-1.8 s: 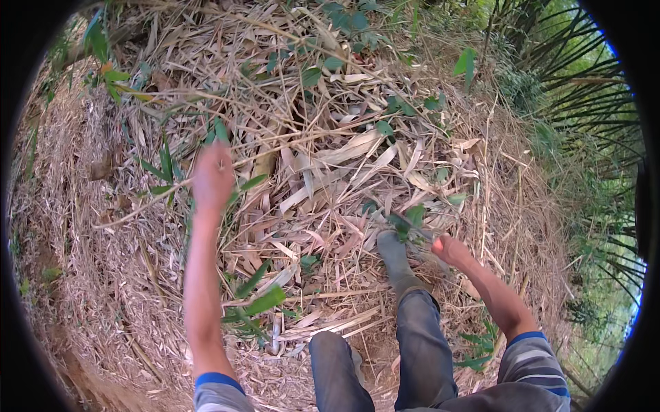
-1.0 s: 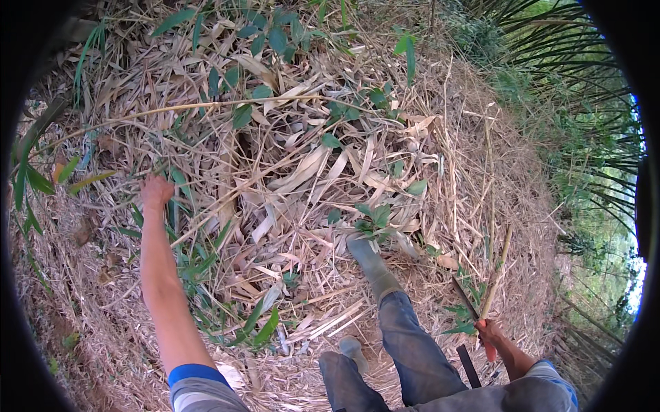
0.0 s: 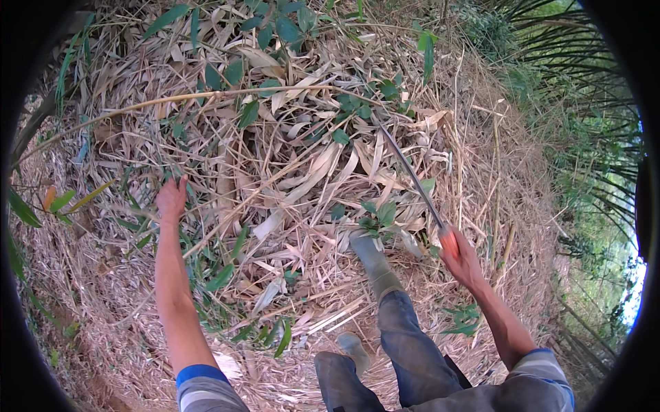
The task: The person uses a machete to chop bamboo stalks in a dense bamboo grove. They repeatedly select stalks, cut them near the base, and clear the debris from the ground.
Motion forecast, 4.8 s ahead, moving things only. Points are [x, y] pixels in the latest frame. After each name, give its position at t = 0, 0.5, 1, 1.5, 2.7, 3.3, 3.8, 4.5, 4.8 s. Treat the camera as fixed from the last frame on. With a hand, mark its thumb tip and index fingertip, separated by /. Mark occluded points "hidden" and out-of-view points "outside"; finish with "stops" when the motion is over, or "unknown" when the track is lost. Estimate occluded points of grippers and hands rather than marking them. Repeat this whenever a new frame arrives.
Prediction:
machete with orange handle: [421, 193] [372, 13] [376, 128] [395, 208] [418, 231] [420, 231] [431, 222] [402, 224] [398, 225]
long thin dry bamboo twig: [253, 194] [253, 194] [253, 194] [253, 194] [227, 223] [243, 222] [233, 237] [223, 224] [282, 317]
left hand: [184, 178]/[173, 184] [184, 175]/[174, 185] [193, 179]/[176, 176] [187, 220]/[185, 217] [238, 230]/[232, 228] [244, 236]/[231, 220] [248, 249]/[230, 236] [228, 237]/[234, 243] [233, 244]/[242, 252]
right hand: [444, 250]/[448, 233] [338, 20]/outside [399, 161]/[404, 151] [406, 243]/[408, 238] [426, 263]/[430, 258] [431, 265]/[435, 261] [448, 270]/[453, 256] [429, 275]/[431, 262] [436, 289]/[440, 270]

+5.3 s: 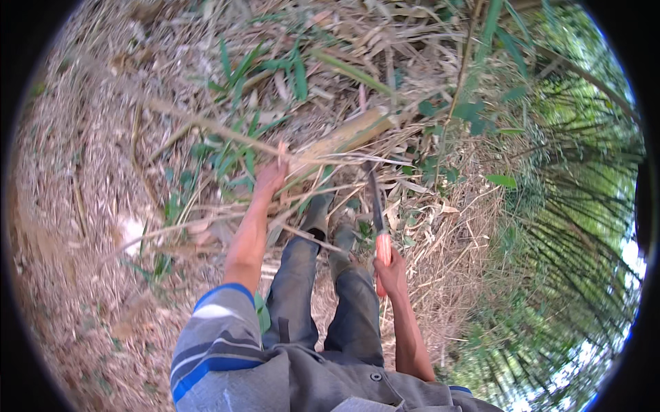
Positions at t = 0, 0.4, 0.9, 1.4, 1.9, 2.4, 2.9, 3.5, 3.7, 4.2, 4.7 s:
machete with orange handle: [378, 221] [386, 236] [393, 257] [421, 294] [414, 304] [411, 294] [389, 320] [365, 319] [377, 319] [496, 276] hidden
long thin dry bamboo twig: [242, 137] [252, 139] [216, 170] [216, 170] hidden hidden hidden hidden hidden hidden hidden
left hand: [286, 161]/[279, 166] [291, 159]/[284, 160] [270, 199]/[268, 190] [262, 332]/[256, 320] [203, 341]/[200, 334] unknown
right hand: [379, 261]/[381, 256] [388, 273]/[388, 267] [397, 290]/[399, 285] [423, 316]/[427, 315] [409, 317]/[413, 319] [408, 318]/[413, 315] [376, 344]/[382, 341] [351, 331]/[348, 331] [368, 323]/[364, 324] [479, 289]/[472, 287] [515, 210]/[510, 205]

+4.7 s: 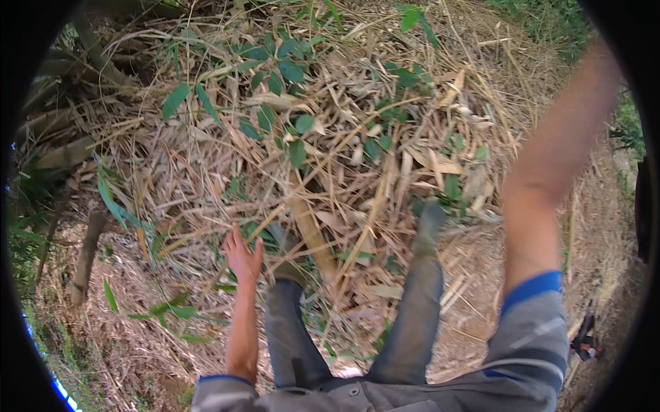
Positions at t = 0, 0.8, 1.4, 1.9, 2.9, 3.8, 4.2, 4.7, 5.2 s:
machete with orange handle: hidden hidden [378, 153] [425, 201] [415, 199] [566, 273] [449, 308] hidden hidden
curved green bamboo branch: [227, 260] [227, 260] [227, 260] [227, 260] [224, 51] hidden hidden hidden hidden
left hand: [259, 242]/[235, 226] [275, 268]/[250, 257] [243, 262]/[231, 255] [306, 127]/[306, 125] [237, 97]/[234, 98] unknown

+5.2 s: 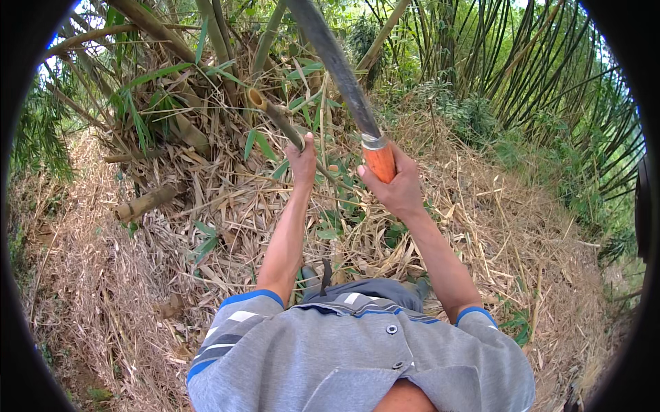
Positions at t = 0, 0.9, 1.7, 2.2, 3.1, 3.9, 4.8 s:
machete with orange handle: [351, 93] [257, 86] [330, 96] [342, 114] [327, 198] [401, 216] [361, 227]
curved green bamboo branch: [294, 137] [300, 165] [287, 156] [292, 145] [252, 187] [243, 189] [247, 154]
left hand: [309, 134]/[311, 150] [316, 168]/[308, 167] [229, 150]/[256, 158] [235, 144]/[256, 155] [190, 193]/[211, 208] [95, 187]/[104, 211] [128, 111]/[131, 126]
right hand: [364, 170]/[371, 148] [286, 130]/[295, 111] [316, 150]/[323, 137] [323, 172]/[329, 167] [361, 212]/[366, 207] [414, 234]/[417, 229] [398, 253]/[399, 243]

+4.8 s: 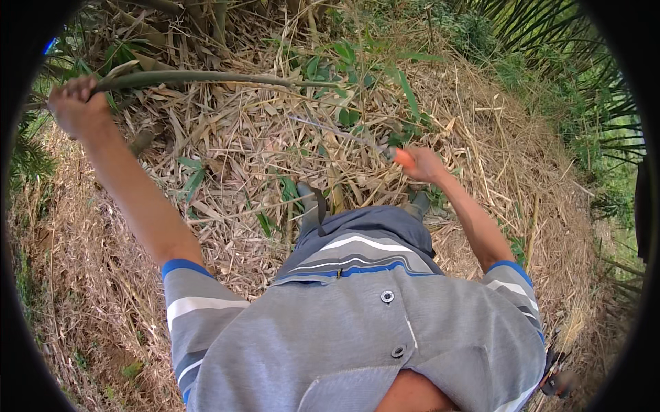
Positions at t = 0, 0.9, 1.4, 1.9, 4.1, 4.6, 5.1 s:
machete with orange handle: [361, 141] [374, 57] [417, 138] [429, 53] [424, 61] [439, 77] [440, 56]
curved green bamboo branch: [201, 76] hidden hidden outside [330, 46] [309, 39] [315, 42]
right hand: [405, 170]/[405, 159] [410, 126]/[413, 117] [442, 170]/[445, 164] [434, 125]/[443, 112] [381, 131]/[390, 110] [415, 132]/[418, 118] [437, 113]/[448, 99]

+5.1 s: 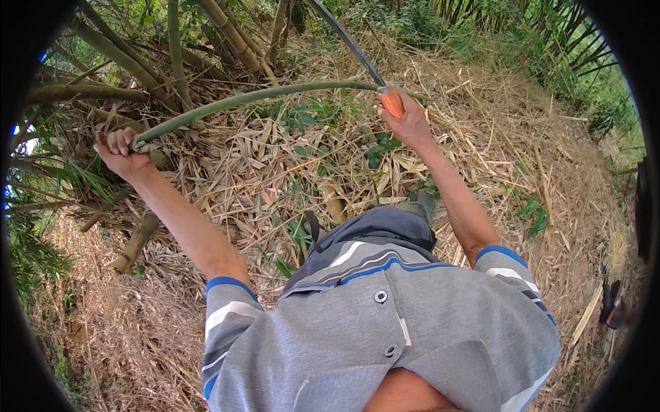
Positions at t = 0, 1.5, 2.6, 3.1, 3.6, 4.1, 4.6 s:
machete with orange handle: [363, 60] [403, 118] [454, 126] [477, 174] [431, 260] [458, 396] outside
curved green bamboo branch: [258, 95] [198, 61] [424, 146] [428, 135] [348, 117] [333, 170] [484, 262]
left hand: [94, 147]/[102, 133] [30, 133]/[38, 123] [386, 107]/[400, 116] [389, 84]/[397, 102] [215, 46]/[236, 66] [261, 113]/[270, 132] [502, 243]/[488, 254]
right hand: [382, 110]/[388, 94] [413, 154]/[414, 150] [450, 171]/[463, 168] [468, 215]/[476, 214] [408, 291]/[421, 290] [426, 387]/[436, 387] outside

